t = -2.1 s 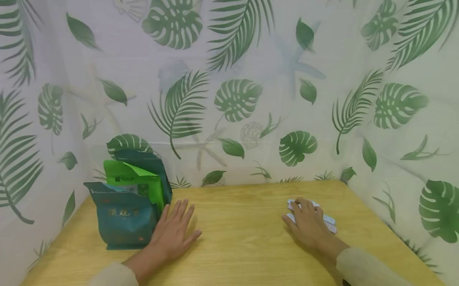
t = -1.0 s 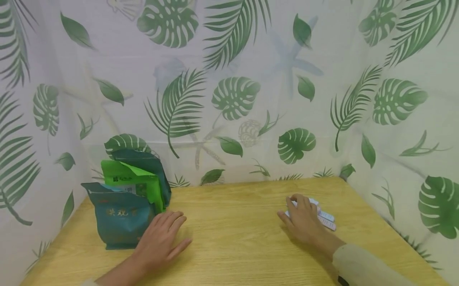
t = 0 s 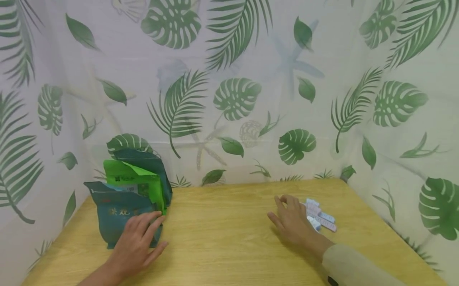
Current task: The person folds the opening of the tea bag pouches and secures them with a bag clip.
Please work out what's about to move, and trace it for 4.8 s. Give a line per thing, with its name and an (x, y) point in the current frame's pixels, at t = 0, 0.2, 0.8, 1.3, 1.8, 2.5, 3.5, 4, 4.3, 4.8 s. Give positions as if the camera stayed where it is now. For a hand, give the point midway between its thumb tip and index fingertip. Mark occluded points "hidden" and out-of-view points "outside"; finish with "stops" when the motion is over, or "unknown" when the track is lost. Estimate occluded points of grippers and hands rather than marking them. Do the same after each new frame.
dark teal tea pouch: (122, 214) (122, 214) (122, 214) (122, 214) (129, 216) (127, 216) (133, 217) (141, 217) (147, 216) (159, 215)
left hand: (179, 222) (175, 223) (158, 220) (148, 219) (129, 218) (124, 215) (133, 216) (141, 216) (147, 216) (159, 216)
right hand: (275, 200) (273, 200) (264, 202) (254, 203) (243, 205) (217, 212) (203, 216) (201, 217) stops

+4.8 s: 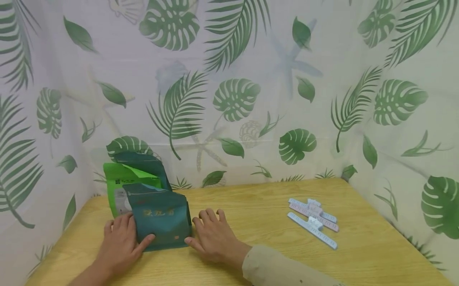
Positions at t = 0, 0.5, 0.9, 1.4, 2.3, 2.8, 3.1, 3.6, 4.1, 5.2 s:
dark teal tea pouch: (160, 218) (172, 217) (181, 215) (192, 212) (213, 209) (225, 208) (228, 208) stops
left hand: (160, 218) (171, 220) (179, 219) (189, 217) (207, 213) (217, 213) (219, 211) (213, 184) (224, 166) (232, 178)
right hand: (201, 222) (207, 222) (215, 221) (225, 219) (242, 217) (253, 218) (257, 215) (261, 196) (260, 170) (248, 183)

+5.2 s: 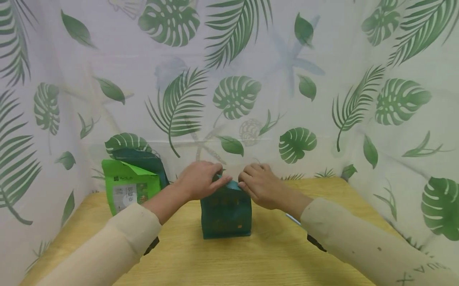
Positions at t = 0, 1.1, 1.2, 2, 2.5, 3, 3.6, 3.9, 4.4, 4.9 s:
light blue bag clip: (295, 220) (295, 220) (295, 220) (295, 220) (307, 228) (305, 226) (293, 207) (285, 191) (276, 187) (273, 188)
right hand: (247, 181) (273, 176) (280, 177) (311, 207) (313, 212) (305, 211) (293, 195) (289, 185) (282, 181) (280, 181)

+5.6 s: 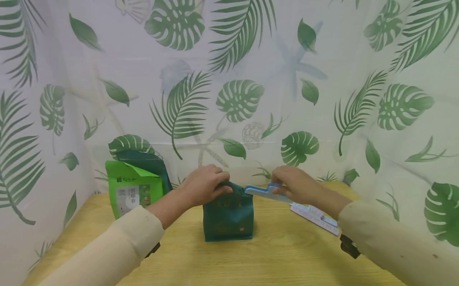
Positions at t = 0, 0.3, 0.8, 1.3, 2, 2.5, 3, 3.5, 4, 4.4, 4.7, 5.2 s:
light blue bag clip: (270, 191) (264, 192) (254, 190) (244, 187) (238, 185) (235, 183) (236, 185) (236, 185) (236, 185) (236, 185) (237, 183) (236, 179)
left hand: (234, 186) (237, 185) (238, 184) (239, 184) (237, 181) (223, 181) (216, 197) (216, 210) (216, 219) (214, 220) (214, 218) (215, 214)
right hand: (277, 186) (271, 185) (263, 184) (254, 181) (246, 179) (252, 183) (259, 197) (257, 209) (257, 221) (258, 219) (258, 218) (257, 215)

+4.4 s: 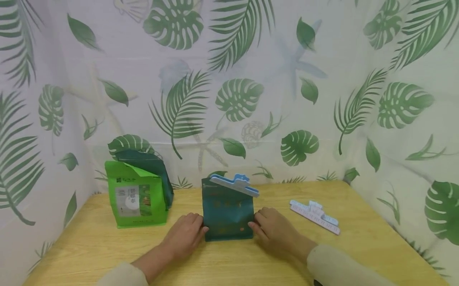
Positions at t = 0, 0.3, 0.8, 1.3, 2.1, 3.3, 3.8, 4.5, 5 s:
dark teal tea pouch: (228, 210) (228, 207) (228, 202) (229, 195) (229, 185) (228, 175) stops
light blue bag clip: (236, 184) (236, 183) (236, 178) (237, 172) (235, 163) (235, 154) stops
left hand: (214, 220) (214, 218) (215, 214) (216, 208) (216, 199) (216, 189) (214, 197) (205, 210) (183, 216)
right hand: (258, 219) (258, 217) (257, 214) (257, 208) (256, 198) (254, 189) (253, 189) (246, 201) (234, 204)

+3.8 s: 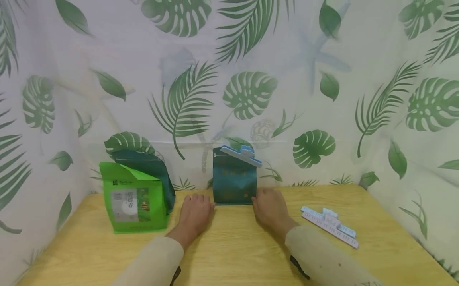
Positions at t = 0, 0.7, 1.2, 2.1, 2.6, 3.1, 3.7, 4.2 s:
left hand: (219, 200) (208, 215) (185, 222) (141, 222) (130, 215) (135, 216) (135, 217) (141, 221)
right hand: (261, 193) (254, 206) (240, 209) (212, 215) (189, 218) (177, 218) (176, 223) (182, 226)

